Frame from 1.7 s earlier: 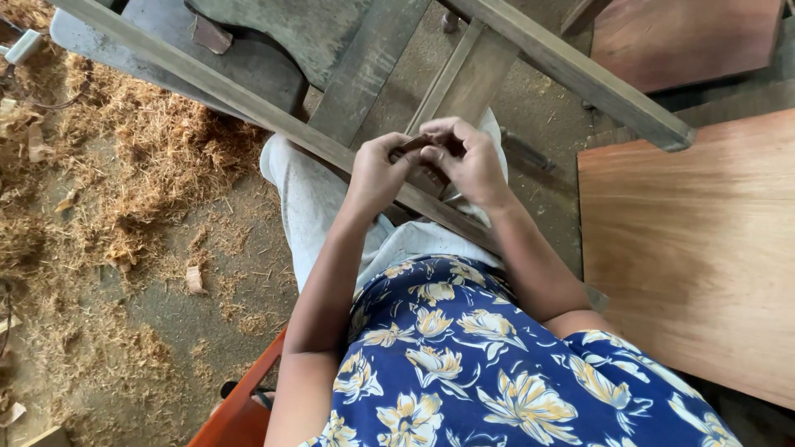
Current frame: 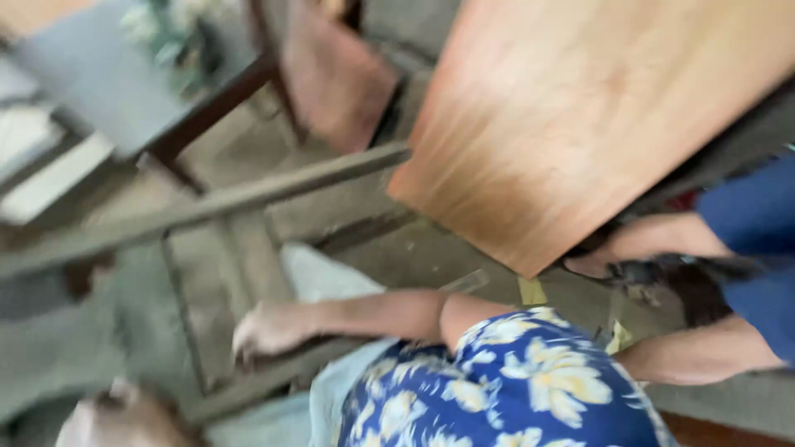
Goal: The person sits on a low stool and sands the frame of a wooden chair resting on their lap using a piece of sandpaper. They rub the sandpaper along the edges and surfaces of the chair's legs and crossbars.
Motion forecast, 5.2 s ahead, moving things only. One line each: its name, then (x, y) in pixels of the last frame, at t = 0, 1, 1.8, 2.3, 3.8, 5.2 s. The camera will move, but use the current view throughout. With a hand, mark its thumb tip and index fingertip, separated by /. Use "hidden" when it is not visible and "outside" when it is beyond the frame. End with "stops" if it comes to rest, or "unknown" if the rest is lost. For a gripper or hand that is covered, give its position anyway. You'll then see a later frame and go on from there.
folded reddish sandpaper: (245, 356) (257, 336) (255, 310) (264, 250) (231, 349) (244, 263)
dark wooden chair frame: (152, 317) (150, 323) (149, 329) (134, 330) (108, 365) (135, 342)
left hand: (121, 391)/(111, 418) (109, 391)/(105, 404) (109, 391)/(104, 403) (127, 388)/(118, 392) (228, 341)/(224, 346) (144, 371)/(121, 390)
right hand: (239, 359)/(232, 364) (253, 346)/(265, 330) (249, 321)/(262, 314) (252, 261)/(258, 258) (230, 343)/(241, 348) (235, 272)/(236, 266)

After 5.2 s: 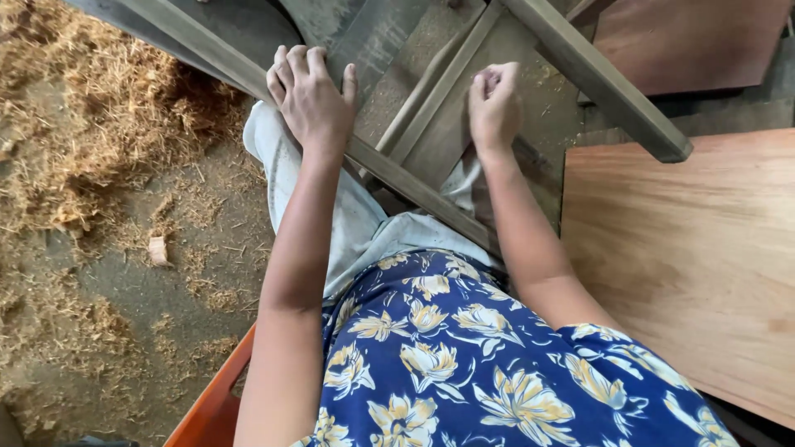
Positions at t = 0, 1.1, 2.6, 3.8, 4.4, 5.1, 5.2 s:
folded reddish sandpaper: (489, 82) (422, 152) (440, 163) (476, 59) (472, 91) (473, 79) (502, 40)
dark wooden chair frame: (379, 37) (375, 44) (379, 45) (386, 24) stops
right hand: (476, 79)/(483, 76) (415, 150)/(427, 145) (437, 152)/(439, 150) (470, 70)/(476, 53) (451, 117)/(473, 81) (459, 112)/(466, 79) (478, 74)/(493, 42)

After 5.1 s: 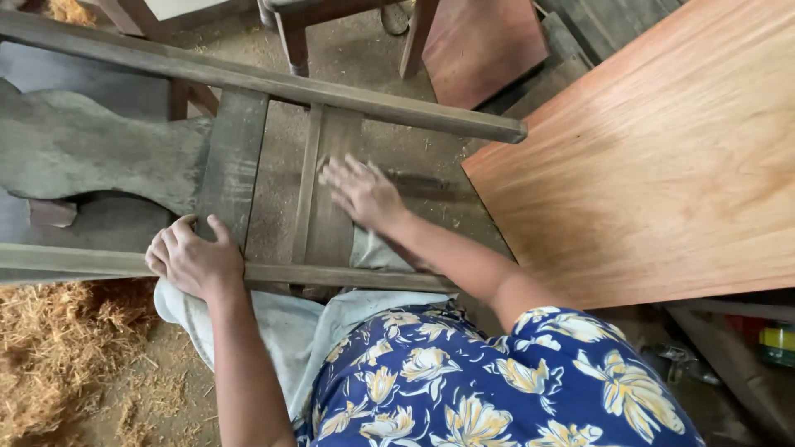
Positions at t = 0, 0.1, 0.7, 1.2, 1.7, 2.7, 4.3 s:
folded reddish sandpaper: (325, 168) (333, 129) (355, 212) (330, 235) (344, 175) (329, 176) (341, 249)
dark wooden chair frame: (232, 164) (233, 168) (226, 168) (225, 185) (222, 176) (228, 190) (222, 197)
left hand: (211, 220)/(191, 218) (212, 222)/(193, 220) (235, 223)/(224, 218) (309, 232)/(306, 226) (215, 211)/(202, 210) (174, 213)/(146, 220) (173, 219)/(166, 220)
right hand: (329, 197)/(321, 170) (329, 161)/(328, 134) (370, 199)/(351, 199) (342, 215)/(326, 219) (349, 175)/(343, 172) (337, 189)/(328, 181) (355, 258)/(339, 252)

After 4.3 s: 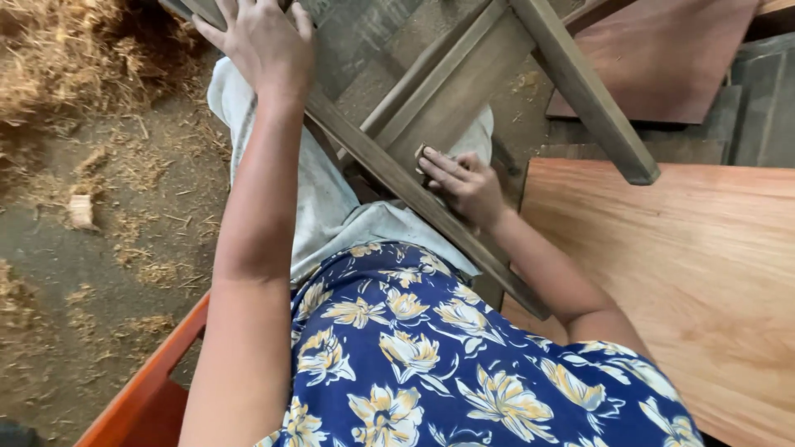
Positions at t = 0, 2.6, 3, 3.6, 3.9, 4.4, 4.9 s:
folded reddish sandpaper: (424, 161) (501, 58) (509, 42) (515, 36) (513, 44) (501, 16) (466, 45)
dark wooden chair frame: (360, 22) hidden hidden (361, 25) (375, 9) (388, 1) (388, 1)
right hand: (428, 179)/(422, 164) (497, 81)/(494, 78) (501, 60)/(508, 38) (506, 61)/(508, 43) (502, 69)/(505, 44) (479, 54)/(495, 26) (457, 72)/(469, 35)

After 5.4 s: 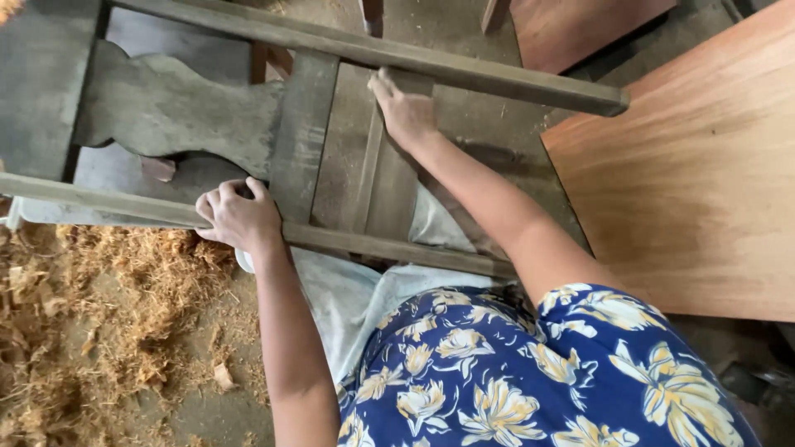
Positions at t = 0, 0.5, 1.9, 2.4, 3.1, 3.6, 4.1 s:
folded reddish sandpaper: (376, 81) (431, 90) (385, 169) (382, 190) (385, 205) (392, 226) (395, 181)
dark wooden chair frame: (301, 134) (300, 135) (302, 149) (299, 150) (293, 152) (295, 151) hidden
left hand: (248, 178)/(241, 182) (248, 180)/(236, 184) (248, 176)/(237, 183) (246, 177)/(235, 183) (245, 180)/(234, 186) (243, 179)/(223, 178) unknown
right hand: (390, 96)/(372, 78) (449, 99)/(428, 86) (399, 178)/(386, 172) (396, 193)/(382, 181) (407, 209)/(390, 207) (409, 223)/(395, 214) (416, 195)/(400, 189)

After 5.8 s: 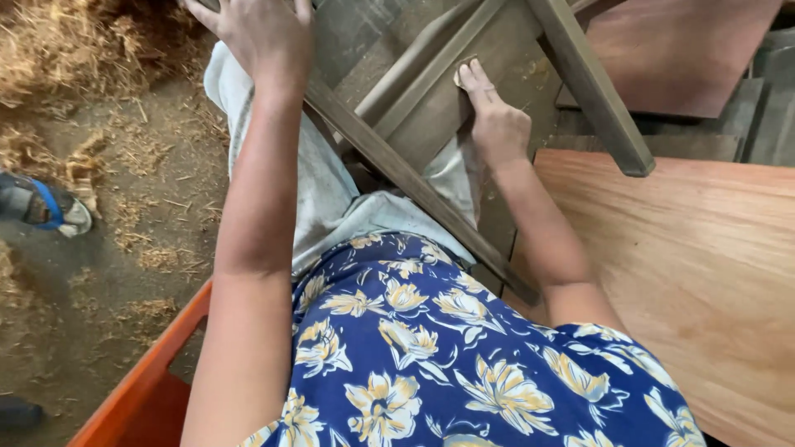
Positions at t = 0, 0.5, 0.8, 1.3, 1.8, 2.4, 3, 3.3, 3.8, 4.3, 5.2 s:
folded reddish sandpaper: (465, 72) (426, 150) (426, 160) (441, 109) (507, 17) outside (537, 5) (513, 12) (533, 33) (492, 37) (468, 53)
dark wooden chair frame: hidden (373, 12) (366, 11) (363, 4) outside outside outside outside outside outside (354, 13)
right hand: (465, 105)/(453, 78) (457, 157)/(433, 144) (453, 165)/(434, 154) (468, 122)/(453, 107) (518, 43)/(510, 7) (522, 14)/outside (546, 31)/outside (523, 30)/(516, 8) (534, 51)/(533, 25) (492, 57)/(485, 35) (470, 84)/(456, 86)

